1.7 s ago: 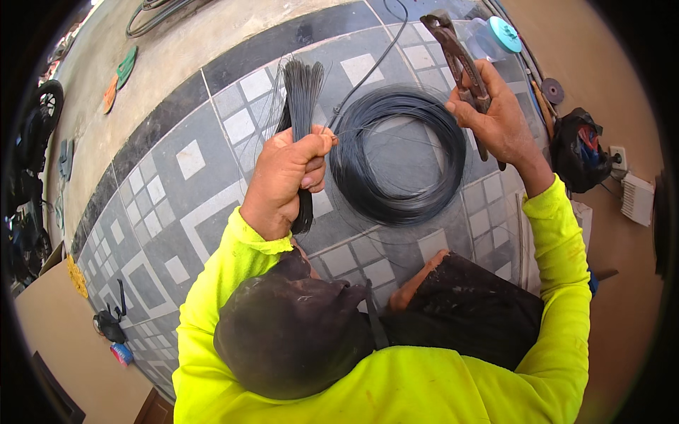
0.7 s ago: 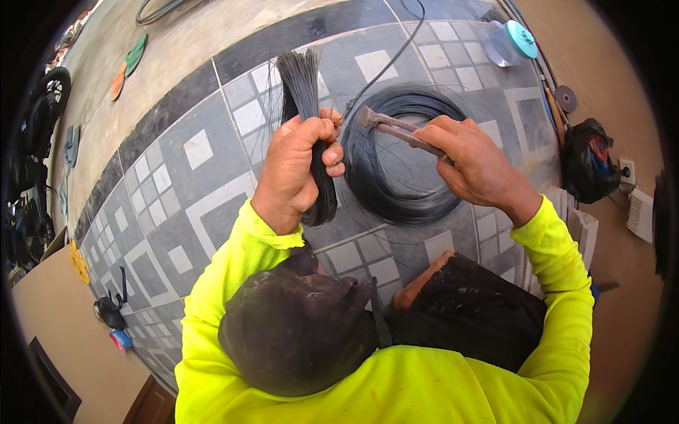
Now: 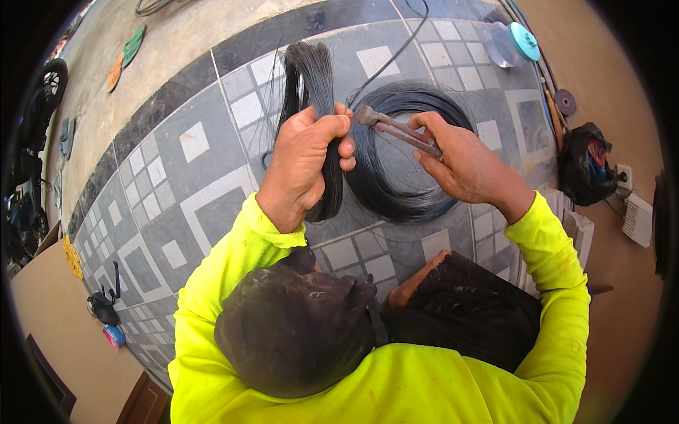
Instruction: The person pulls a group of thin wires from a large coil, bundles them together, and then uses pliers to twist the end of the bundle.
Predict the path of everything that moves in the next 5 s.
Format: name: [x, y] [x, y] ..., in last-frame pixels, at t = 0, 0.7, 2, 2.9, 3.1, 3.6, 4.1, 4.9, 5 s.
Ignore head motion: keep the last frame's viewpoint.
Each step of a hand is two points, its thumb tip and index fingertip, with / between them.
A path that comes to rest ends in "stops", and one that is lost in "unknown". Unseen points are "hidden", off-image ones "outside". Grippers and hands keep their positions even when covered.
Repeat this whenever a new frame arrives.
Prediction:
small tied coil of black wire: [314, 122] [311, 119] [295, 114] [314, 103] [308, 99] [320, 99] [319, 98] [302, 105] [307, 107]
rusty red pincer pliers: [403, 131] [426, 118] hidden [442, 181] [442, 181] [442, 181] [442, 181] hidden hidden
left hand: [347, 118]/[345, 113] [333, 83]/[326, 73] [305, 68]/[300, 58] [323, 75]/[337, 75] [321, 73]/[323, 60] [356, 80]/[365, 88] [355, 82]/[347, 104] [293, 139]/[286, 110] [297, 143]/[285, 110]
right hand: [427, 158]/[422, 139] [412, 154]/[423, 148] [361, 108]/[350, 114] [346, 96]/[346, 91] [361, 103]/[358, 96] [371, 91]/[379, 73] [412, 77]/[409, 70] [353, 116]/[349, 112] [336, 121]/[330, 120]

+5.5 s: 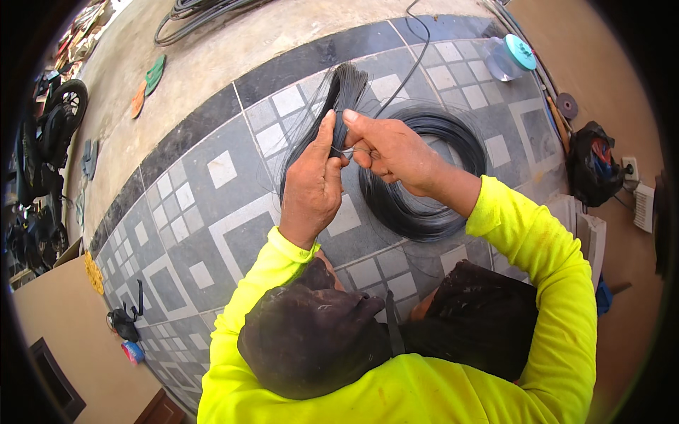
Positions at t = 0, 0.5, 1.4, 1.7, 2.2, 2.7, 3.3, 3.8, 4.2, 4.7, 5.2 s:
small tied coil of black wire: [331, 129] [337, 131] [336, 129] [334, 130] [330, 133] [338, 135] [310, 137] [316, 131] [313, 132] [319, 133] [307, 127]
rusty red pincer pliers: hidden hidden hidden hidden hidden hidden [438, 181] [416, 142] [380, 132] [381, 143] [360, 161]
left hand: [336, 153]/[332, 111] [336, 140]/[346, 139] [348, 138]/[349, 150] [345, 137]/[341, 155] [337, 138]/[345, 151] [334, 133]/[345, 149] [295, 137]/[322, 140] [304, 132]/[310, 133] [311, 139]/[310, 139] [310, 141]/[323, 143] [294, 135]/[313, 137]
right hand: [347, 135]/[353, 156] [356, 143]/[364, 156] [365, 162]/[374, 157] [358, 154]/[368, 151] [367, 146]/[365, 136] [359, 160]/[368, 148] [455, 201]/[451, 190] [462, 159]/[439, 145] [427, 129]/[398, 115] [434, 153]/[423, 141] [388, 187]/[387, 175]

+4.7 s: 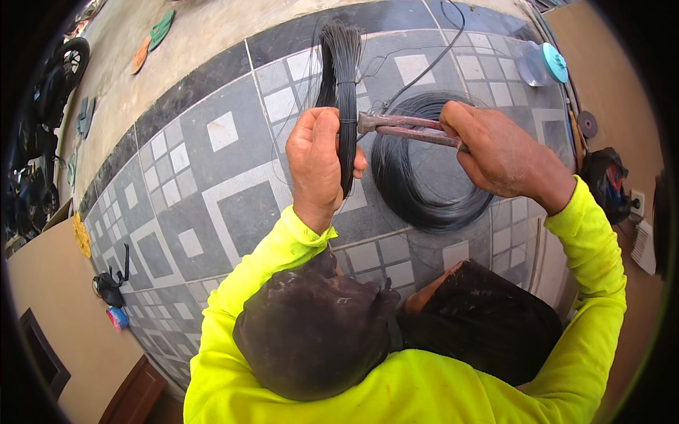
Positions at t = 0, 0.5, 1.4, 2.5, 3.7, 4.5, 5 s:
small tied coil of black wire: [342, 104] [321, 80] [354, 88] [344, 92] [367, 93] [184, 68] [230, 116]
rusty red pincer pliers: [416, 127] [386, 144] [435, 126] [437, 145] [421, 140] [568, 194] [531, 200]
left hand: [331, 111]/[345, 115] [314, 102]/[334, 107] [345, 116]/[356, 125] [351, 122]/[361, 130] [331, 108]/[346, 116] [167, 68]/[154, 74] [246, 136]/[233, 128]
right hand: [465, 147]/[456, 132] [408, 175]/[409, 160] [482, 150]/[472, 106] [479, 177]/[479, 133] [468, 169]/[450, 129] [562, 221]/[565, 209] [496, 202]/[508, 198]

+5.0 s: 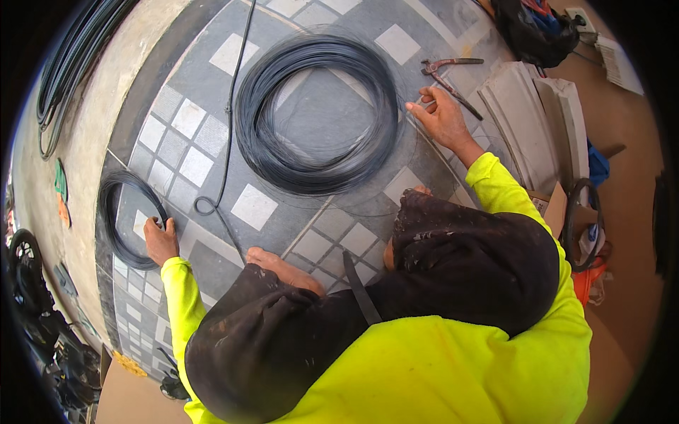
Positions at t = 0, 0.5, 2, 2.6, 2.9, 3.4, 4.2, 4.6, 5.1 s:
rusty red pincer pliers: [452, 77] [452, 77] [452, 77] [452, 77] [452, 77] [452, 77] [447, 91] [483, 46] [593, 78]
single thin wire strand: hidden hidden [294, 141] [296, 190] [295, 219] [302, 201] [231, 150] [240, 133] [249, 131]
left hand: [164, 216]/[151, 217] [290, 192]/[284, 195] [210, 146]/[223, 139] [218, 134]/[238, 128] [202, 126]/[234, 119] [219, 139]/[227, 138] [215, 150]/[226, 143] [222, 145]/[237, 132] [227, 150]/[244, 139]
right hand: [412, 106]/[426, 92] [410, 103]/[419, 109] [395, 145]/[380, 139] [374, 200]/[355, 196] [376, 222]/[357, 220] [394, 211]/[384, 205] [460, 82]/[457, 73] [507, 59]/[505, 59] [607, 76]/[601, 59]

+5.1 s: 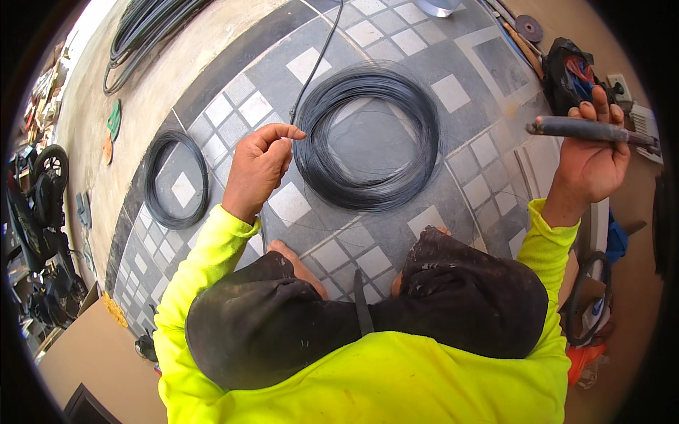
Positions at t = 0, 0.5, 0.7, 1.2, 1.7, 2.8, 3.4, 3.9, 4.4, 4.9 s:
rusty red pincer pliers: [594, 130] [436, 173] [418, 131] [352, 104] [356, 120] [473, 116] [297, 165] [271, 185] [277, 199] [280, 211]
single thin wire strand: [304, 136] [308, 141] [304, 141] [311, 148] [316, 148] hidden [267, 219] [251, 227] [260, 222] [237, 213]
left hand: [283, 145]/[298, 142] [289, 146]/[304, 144] [285, 148]/[299, 145] [292, 154]/[304, 150] [294, 156]/[305, 153] [236, 243]/[229, 237] [257, 237]/[265, 224] [237, 245]/[247, 229] [245, 232]/[254, 220] [287, 239]/[297, 243]
right hand: [611, 130]/[604, 112] [479, 215]/[436, 176] [445, 182]/[436, 159] [408, 89]/[362, 96] [391, 104]/[374, 91] [471, 125]/[466, 115] [337, 138]/[308, 135] [304, 161]/[278, 157] [306, 190]/[307, 182] [309, 216]/[312, 206]

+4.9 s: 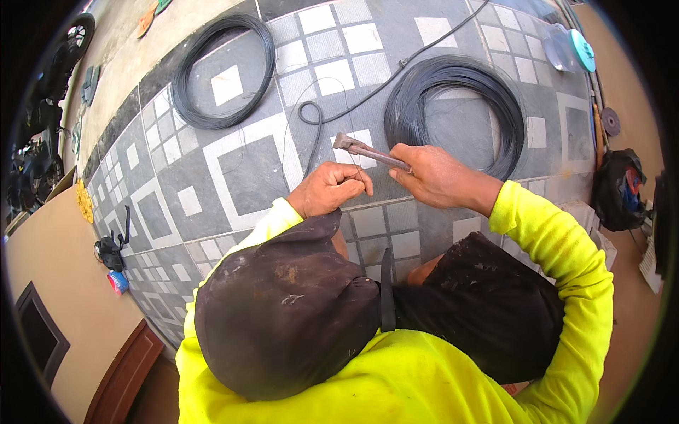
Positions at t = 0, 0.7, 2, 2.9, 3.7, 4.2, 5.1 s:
rusty red pincer pliers: [380, 157] [488, 237] [511, 233] stops
large coil of black wire: [454, 124] [454, 124] [454, 124] [466, 130] [462, 122] [476, 123] [467, 128]
loose bundle of black wire loops: hidden hidden hidden hidden [455, 137] [475, 148] [450, 206]
left hand: [357, 187]/[363, 196] [174, 193]/[176, 198] [405, 109]/[394, 73] [415, 99]/[409, 54] [418, 73]/[425, 67] [436, 81]/[448, 64] [419, 151]/[418, 142]
right hand: [395, 176]/[397, 166] [489, 248]/[493, 234] [509, 136]/[533, 115] [525, 126]/[534, 119] [503, 118]/[513, 109] [526, 135]/[533, 128] [511, 129]/[504, 119]

